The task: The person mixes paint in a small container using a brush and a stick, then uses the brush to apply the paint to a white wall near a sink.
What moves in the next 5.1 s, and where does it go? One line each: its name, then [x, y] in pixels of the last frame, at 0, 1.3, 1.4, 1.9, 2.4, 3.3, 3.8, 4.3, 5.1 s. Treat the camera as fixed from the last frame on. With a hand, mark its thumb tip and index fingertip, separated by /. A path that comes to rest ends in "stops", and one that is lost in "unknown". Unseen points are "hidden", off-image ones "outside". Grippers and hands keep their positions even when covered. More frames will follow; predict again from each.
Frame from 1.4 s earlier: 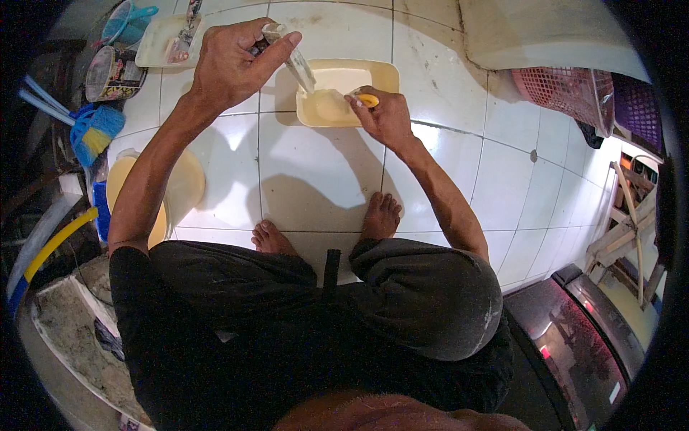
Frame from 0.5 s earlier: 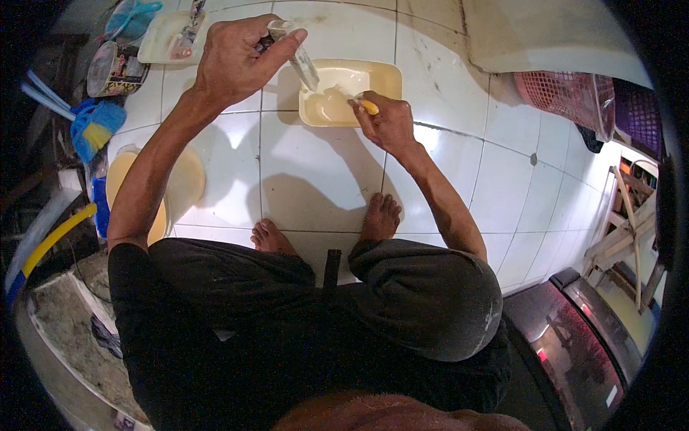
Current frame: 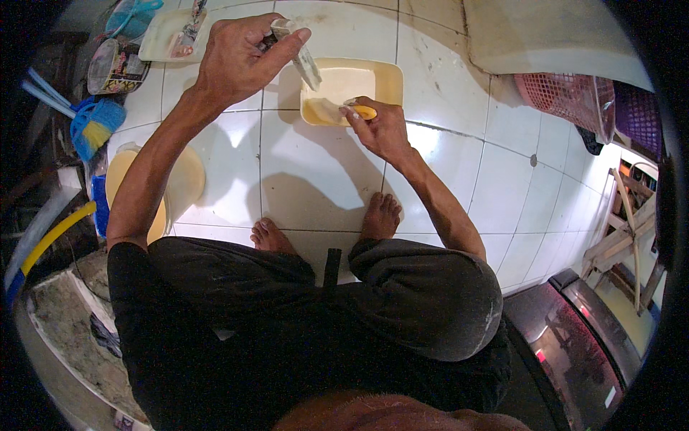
paintbrush with yellow-tipped handle: [347, 110] [380, 95] [381, 91] [408, 93] [397, 91] [396, 87] [409, 85] [383, 72] [395, 87]
left hand: [303, 36]/[275, 48] [312, 47]/[296, 51] [313, 54]/[296, 57] [291, 40]/[279, 64] [295, 54]/[283, 60] [303, 108]/[298, 102] [311, 109]/[304, 102] [299, 94]/[302, 85] [298, 95]/[305, 85]
right hand: [346, 112]/[348, 109] [384, 88]/[386, 92] [387, 83]/[389, 90] [414, 80]/[408, 97] [405, 74]/[398, 91] [404, 78]/[401, 93] [408, 89]/[413, 91] [386, 81]/[389, 74] [400, 82]/[403, 86]

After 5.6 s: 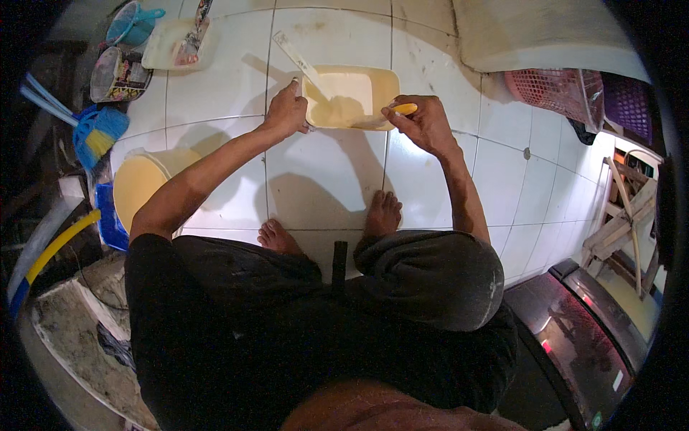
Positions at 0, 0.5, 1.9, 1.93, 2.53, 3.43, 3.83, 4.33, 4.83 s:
paintbrush with yellow-tipped handle: [388, 114] [415, 90] [382, 95] [378, 90] [382, 83] [405, 96] [413, 86] [398, 80] [398, 81]
left hand: [301, 101]/[302, 89] [305, 101]/[310, 94] [317, 101]/[321, 91] [316, 101]/[321, 89] [315, 101]/[318, 95] [307, 102]/[313, 92] stops
right hand: [387, 113]/[393, 113] [409, 78]/[413, 84] [390, 99]/[395, 90] [388, 97]/[394, 87] [381, 77]/[387, 76] [402, 98]/[405, 100] [411, 77]/[420, 83] [394, 74]/[406, 80] [394, 76]/[404, 81]

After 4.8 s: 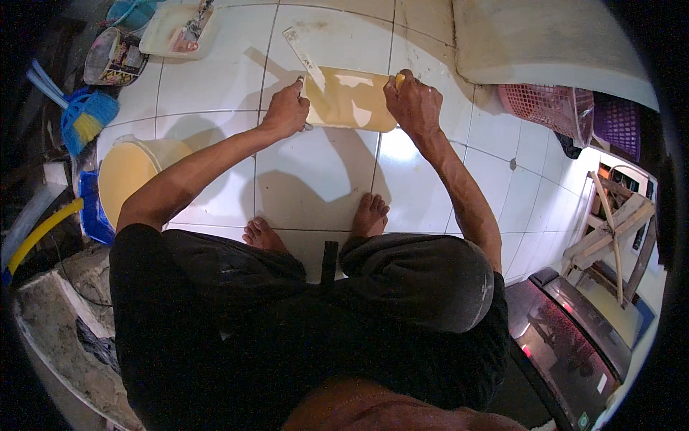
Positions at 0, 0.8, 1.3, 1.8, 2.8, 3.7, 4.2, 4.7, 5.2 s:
paintbrush with yellow-tipped handle: [395, 86] [373, 97] [380, 81] [383, 98] hidden [409, 97] [403, 92] [393, 104] [398, 74]
left hand: [303, 100]/[304, 93] [305, 102]/[309, 97] [308, 105]/[309, 97] [295, 110]/[282, 108] [177, 118]/[172, 105] [250, 132]/[228, 115] [265, 134]/[241, 125] [257, 126]/[251, 121] [252, 112]/[252, 104]
right hand: [392, 81]/[402, 87] [374, 105]/[380, 98] [376, 87]/[384, 82] [389, 103]/[396, 93] [384, 93]/[386, 93] [417, 88]/[420, 91] [395, 90]/[403, 86] [388, 101]/[393, 102] [396, 70]/[391, 65]

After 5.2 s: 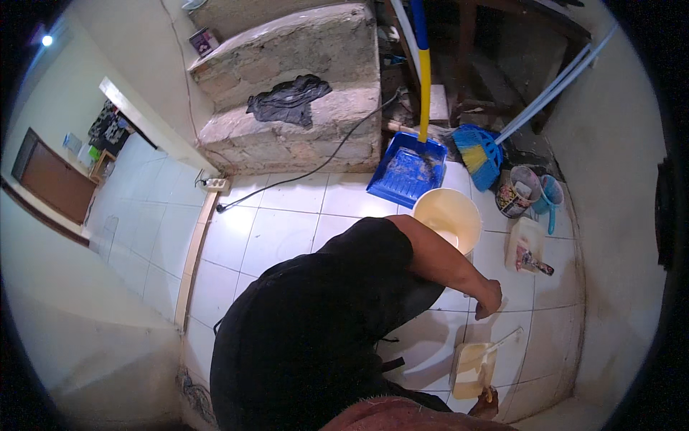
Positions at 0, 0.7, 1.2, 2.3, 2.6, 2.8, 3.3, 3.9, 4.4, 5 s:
paintbrush with yellow-tipped handle: [487, 391] [473, 401] [479, 395] [486, 390] [479, 402] [480, 401] [480, 399] [476, 409] [474, 410] [488, 403]
flat white stirring stick: [504, 340] [504, 340] [504, 340] [504, 340] [504, 340] [504, 340] [504, 340] [504, 340] [497, 354] [506, 374]
left hand: [473, 310]/[475, 308] [476, 308]/[479, 306] [468, 311]/[476, 292] [465, 314]/[469, 296] [466, 317]/[468, 302] [467, 329]/[462, 316] [469, 340]/[463, 335] [485, 329]/[475, 325] [508, 351]/[501, 341] [513, 376]/[511, 364]
right hand: [491, 389]/[492, 386] [487, 388]/[488, 389] [483, 393]/[483, 399] [481, 391]/[487, 393] [482, 401]/[481, 405] [482, 400]/[480, 404] [483, 397]/[481, 402] [486, 415]/[477, 415] [483, 417]/[476, 416] [497, 412]/[490, 412]

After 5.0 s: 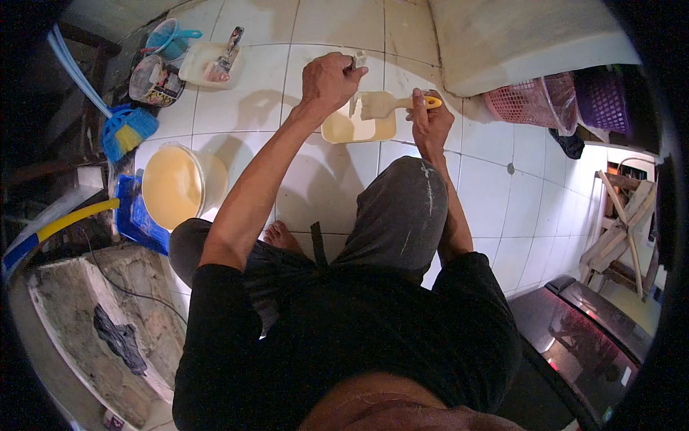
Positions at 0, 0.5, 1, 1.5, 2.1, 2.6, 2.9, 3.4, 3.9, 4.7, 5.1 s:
small rectangular cream paint container: [358, 117] [358, 117] [358, 117] [358, 117] [358, 117] [358, 117] [358, 117] [358, 117] [359, 119] [371, 117] [388, 77]
paintbrush with yellow-tipped handle: [401, 103] [399, 95] [379, 108] [389, 97] [394, 115] [394, 118] [395, 111] [405, 109] [393, 113] [402, 113] [435, 75]
flat white stirring stick: [356, 86] [367, 85] [362, 86] [370, 95] [334, 71] [173, 55] [218, 70] hidden hidden hidden hidden
left hand: [364, 73]/[345, 76] [369, 85]/[352, 90] [364, 79]/[346, 82] [367, 93]/[353, 88] [318, 52]/[310, 58] [178, 51]/[174, 50] [219, 71]/[215, 71] [294, 101]/[279, 107] [314, 113]/[329, 124] [332, 110]/[341, 116] [325, 81]/[331, 81]
right hand: [416, 91]/[415, 98] [410, 82]/[408, 89] [384, 97]/[389, 100] [396, 88]/[396, 90] [397, 104]/[398, 108] [410, 108]/[406, 112] [413, 105]/[410, 110] [421, 99]/[414, 107] [427, 104]/[412, 109] [433, 107]/[419, 114] [477, 66]/[454, 74]

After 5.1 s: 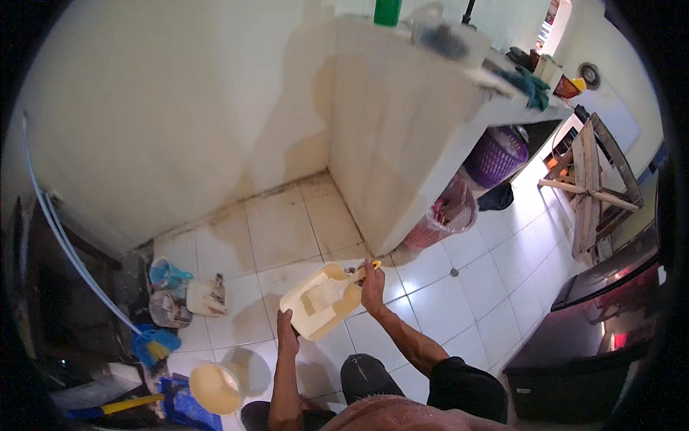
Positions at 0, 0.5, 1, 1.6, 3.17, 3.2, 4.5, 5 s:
small rectangular cream paint container: [321, 301] [318, 267] outside outside outside outside outside outside
paintbrush with yellow-tipped handle: [348, 281] [387, 214] outside outside outside outside outside outside
left hand: [289, 310]/[293, 305] [211, 297]/[247, 279] [153, 36]/[212, 61] outside outside outside outside outside
right hand: [370, 259]/[360, 271] [429, 165]/[411, 208] outside outside outside outside outside outside

